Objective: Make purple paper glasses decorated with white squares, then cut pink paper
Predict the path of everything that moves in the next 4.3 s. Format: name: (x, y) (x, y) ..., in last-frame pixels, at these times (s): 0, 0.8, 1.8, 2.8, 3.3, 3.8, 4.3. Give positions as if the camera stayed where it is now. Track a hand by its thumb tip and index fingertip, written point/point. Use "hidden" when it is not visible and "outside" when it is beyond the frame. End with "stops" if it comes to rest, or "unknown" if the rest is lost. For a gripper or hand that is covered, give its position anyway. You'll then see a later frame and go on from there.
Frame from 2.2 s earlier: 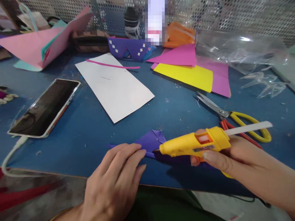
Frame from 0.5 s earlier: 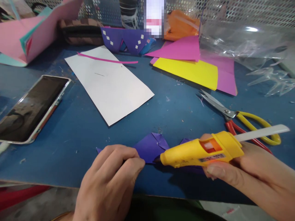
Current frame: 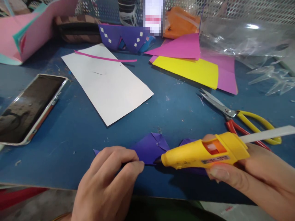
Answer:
yellow hot glue gun: (211, 154) (215, 156) (221, 164) (268, 198) (251, 197) (249, 193) (253, 202)
plain purple folded paper glasses: (157, 150) (157, 149) (158, 150) (171, 158) (173, 162) (166, 152) (166, 153)
left hand: (129, 168)/(143, 170) (130, 166)/(143, 170) (133, 167)/(143, 169) (145, 169)/(151, 166) (149, 184)/(154, 169) (171, 216)/(156, 166) (173, 201)/(163, 167)

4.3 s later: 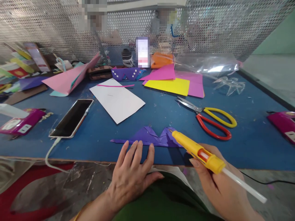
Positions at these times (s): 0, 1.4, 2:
yellow hot glue gun: (201, 153) (205, 154) (176, 146)
plain purple folded paper glasses: (155, 139) (154, 140) (140, 139)
left hand: (162, 171)/(153, 148) (127, 149)/(131, 145) (126, 143)/(129, 144)
right hand: (194, 158)/(192, 150) (195, 160)/(195, 151) (170, 159)/(168, 142)

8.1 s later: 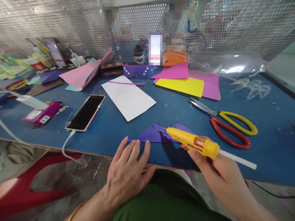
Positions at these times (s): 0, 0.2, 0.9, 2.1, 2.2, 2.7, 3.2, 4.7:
yellow hot glue gun: (195, 142) (194, 141) outside (264, 85) stops
left hand: (153, 162)/(149, 143) (159, 167)/(154, 142) (152, 160)/(155, 140) (154, 158)/(156, 140) (153, 157)/(156, 140) (153, 159)/(155, 142) (155, 159)/(155, 142) (156, 163)/(147, 142)
right hand: (190, 150)/(185, 144) (190, 149)/(183, 144) outside (194, 153)/(192, 138) (194, 153)/(191, 139) (180, 162)/(176, 142) (172, 163)/(168, 141) (155, 169)/(152, 145)

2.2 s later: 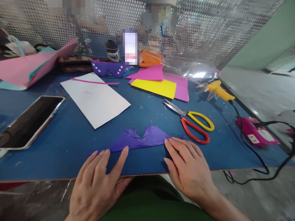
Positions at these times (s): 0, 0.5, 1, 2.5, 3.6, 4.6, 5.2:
left hand: (127, 167)/(128, 149) (128, 170)/(127, 152) (129, 169)/(127, 151) (128, 177)/(118, 153) (117, 176)/(105, 158) (112, 176)/(100, 155) (117, 172)/(112, 151)
right hand: (168, 157)/(165, 142) (153, 170)/(150, 148) (146, 172)/(142, 149) (126, 184)/(125, 155) (119, 183)/(120, 153) (119, 177)/(119, 152) (121, 176)/(119, 149)

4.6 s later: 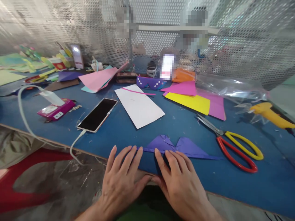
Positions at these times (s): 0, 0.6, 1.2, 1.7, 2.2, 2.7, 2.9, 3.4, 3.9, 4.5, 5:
left hand: (150, 170)/(142, 149) (150, 168)/(151, 148) (159, 173)/(161, 152) (164, 172)/(167, 151) (162, 168)/(167, 150) (160, 167)/(167, 150) (164, 169)/(166, 151) (167, 175)/(166, 155) (163, 176)/(161, 154) (159, 171)/(159, 153) (154, 169)/(148, 151)
right hand: (158, 172)/(157, 151) (157, 173)/(157, 148) (168, 178)/(174, 150) (184, 178)/(188, 152) (202, 172)/(203, 152) (207, 176)/(213, 154) (203, 180)/(214, 155) (185, 182)/(187, 156) (160, 186)/(164, 153) (156, 185)/(161, 153) (156, 181)/(161, 152)

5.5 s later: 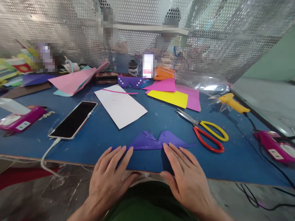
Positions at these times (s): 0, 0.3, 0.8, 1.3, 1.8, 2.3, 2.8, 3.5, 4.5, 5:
plain purple folded paper glasses: (157, 142) (157, 143) (157, 142) (155, 142) (154, 143) (145, 140) (153, 142) (154, 142) (152, 139) (153, 138)
left hand: (137, 167)/(133, 149) (136, 165)/(133, 149) (136, 165)/(132, 148) (134, 170)/(126, 148) (149, 174)/(143, 151) (149, 171)/(142, 151) (146, 171)/(142, 151) (134, 168)/(129, 146) (159, 176)/(155, 149) (159, 169)/(155, 147)
right hand: (163, 169)/(164, 147) (163, 171)/(164, 147) (180, 165)/(185, 145) (187, 163)/(191, 144) (184, 154)/(182, 141) (147, 144)/(145, 148) (173, 136)/(173, 145) (166, 165)/(161, 147) (161, 160)/(158, 145) (171, 164)/(166, 144)

